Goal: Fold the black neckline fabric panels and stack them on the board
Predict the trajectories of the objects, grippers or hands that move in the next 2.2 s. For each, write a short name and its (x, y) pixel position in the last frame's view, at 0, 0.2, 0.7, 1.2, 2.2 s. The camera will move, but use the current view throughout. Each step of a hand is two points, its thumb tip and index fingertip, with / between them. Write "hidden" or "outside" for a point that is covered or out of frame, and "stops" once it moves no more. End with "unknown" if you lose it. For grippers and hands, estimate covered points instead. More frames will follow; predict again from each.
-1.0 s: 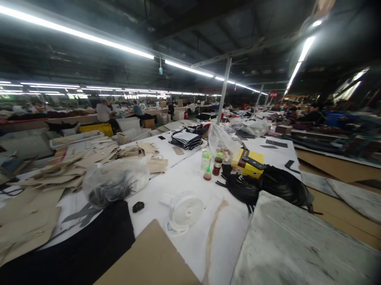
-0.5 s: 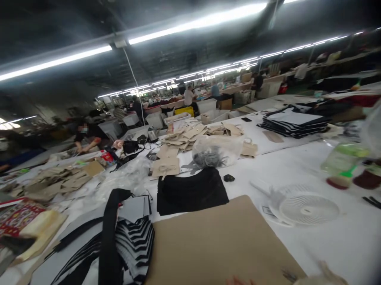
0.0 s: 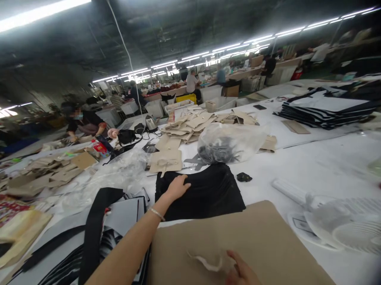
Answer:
stack of black neckline fabric panels: (201, 195) (199, 197) stops
beige fabric tie strip: (214, 264) (210, 253) (197, 228) (199, 227) (203, 223)
left hand: (191, 184)/(189, 179) (193, 173)/(191, 169) (196, 177)/(195, 174) (200, 186)/(195, 184) (193, 206)/(193, 187)
right hand: (223, 266)/(220, 256) (212, 236)/(211, 232) (201, 207)/(204, 210) (202, 208)/(203, 212) (205, 210)/(206, 212)

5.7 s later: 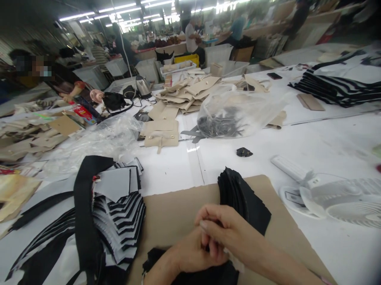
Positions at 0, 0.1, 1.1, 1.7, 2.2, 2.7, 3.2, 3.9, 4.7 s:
beige fabric tie strip: (233, 258) (225, 246) (209, 226) (210, 226) (222, 238) (225, 240) (230, 237) (223, 240) (226, 252)
right hand: (196, 224)/(195, 229) (191, 209)/(188, 210) (219, 241)/(221, 252) (223, 237)/(228, 250) (252, 257)/(257, 276) (262, 252)/(273, 273) (224, 231)/(217, 234) (236, 249)/(232, 251) (228, 252)/(226, 259)

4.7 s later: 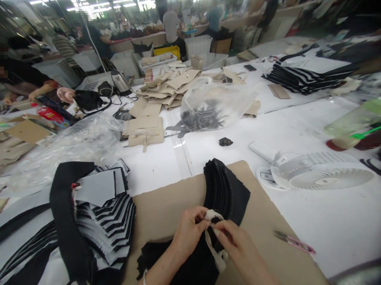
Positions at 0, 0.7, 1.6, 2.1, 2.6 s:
left hand: (209, 222)/(213, 217) (202, 232)/(208, 214) (204, 223)/(213, 220) (199, 215)/(208, 212) (207, 224)/(205, 213)
right hand: (212, 231)/(212, 237) (208, 225)/(212, 237) (212, 228)/(213, 236) (214, 225)/(219, 237) (230, 228)/(233, 232)

